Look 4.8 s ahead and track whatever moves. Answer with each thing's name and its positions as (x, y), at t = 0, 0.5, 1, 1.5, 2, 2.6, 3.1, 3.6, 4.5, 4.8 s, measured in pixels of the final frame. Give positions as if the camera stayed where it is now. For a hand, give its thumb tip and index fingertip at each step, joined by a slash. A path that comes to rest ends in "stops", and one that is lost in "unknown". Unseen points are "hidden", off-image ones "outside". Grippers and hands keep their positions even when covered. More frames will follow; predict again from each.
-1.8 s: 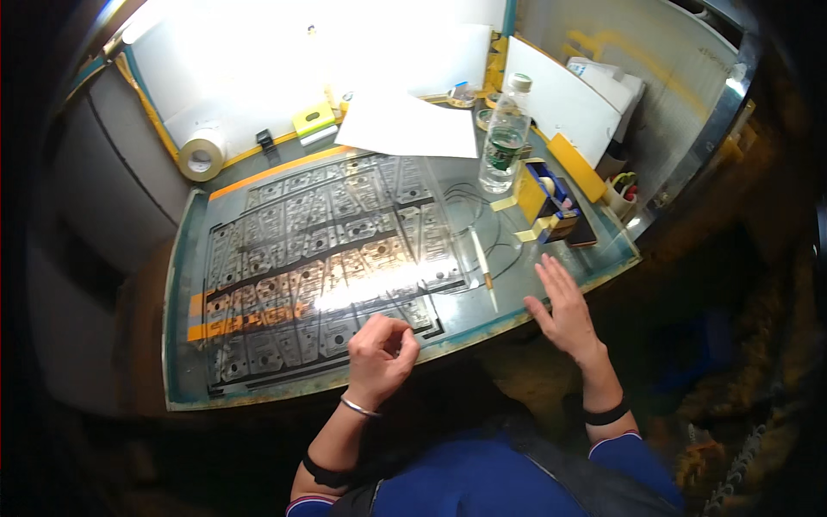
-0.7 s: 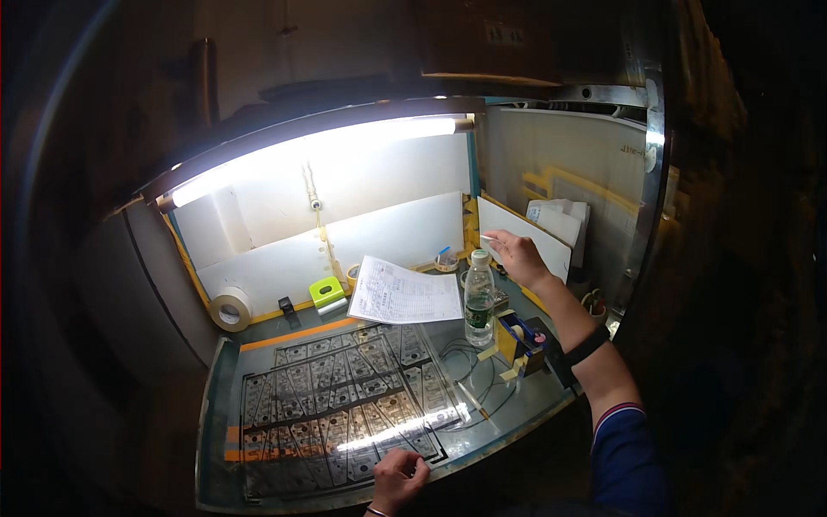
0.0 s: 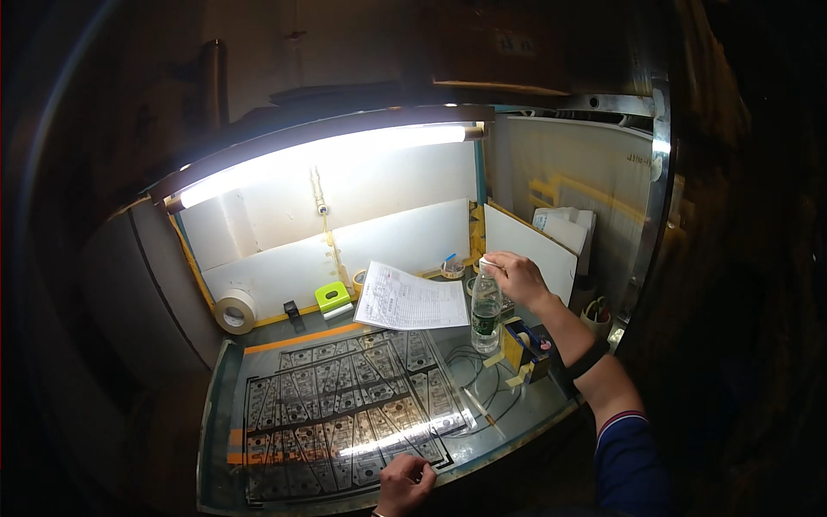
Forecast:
clear plastic bottle with green label: (486, 308) (490, 281) (513, 259) (484, 315) stops
folded white wipe: (487, 262) (488, 265) (489, 268) (490, 270) (448, 449) (437, 467) (436, 465) (422, 460) (430, 466) (443, 477)
left hand: (432, 470)/(427, 466) (433, 468)/(428, 465) (428, 465)/(425, 466) (429, 465)/(427, 466) (412, 483)/(414, 476) (410, 478)/(411, 466) (412, 478)/(412, 464) (412, 478)/(411, 466) (417, 479)/(418, 473) (413, 478)/(414, 476)
right hand: (486, 269)/(487, 256) (514, 238)/(522, 229) (554, 228)/(565, 221) (480, 273)/(484, 257) (467, 457)/(454, 446) (455, 480)/(445, 473) (452, 477)/(444, 470) (438, 471)/(432, 463) (444, 476)/(435, 469) (459, 486)/(453, 483)

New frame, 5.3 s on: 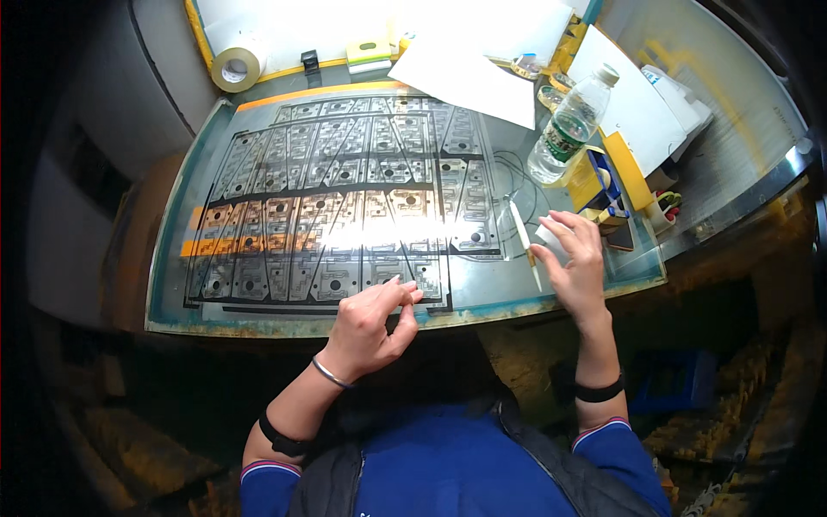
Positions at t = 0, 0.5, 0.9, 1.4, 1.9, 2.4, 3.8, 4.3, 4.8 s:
white pen-shaped craft knife: (523, 237) (532, 262) (521, 282) (517, 277) (515, 288) stops
right hand: (542, 241)/(547, 218) (526, 246)/(509, 237) (494, 268)/(458, 276) (463, 287)/(461, 293) (460, 297)/(459, 291) (460, 295)/(463, 294) (459, 302)/(462, 299) stops

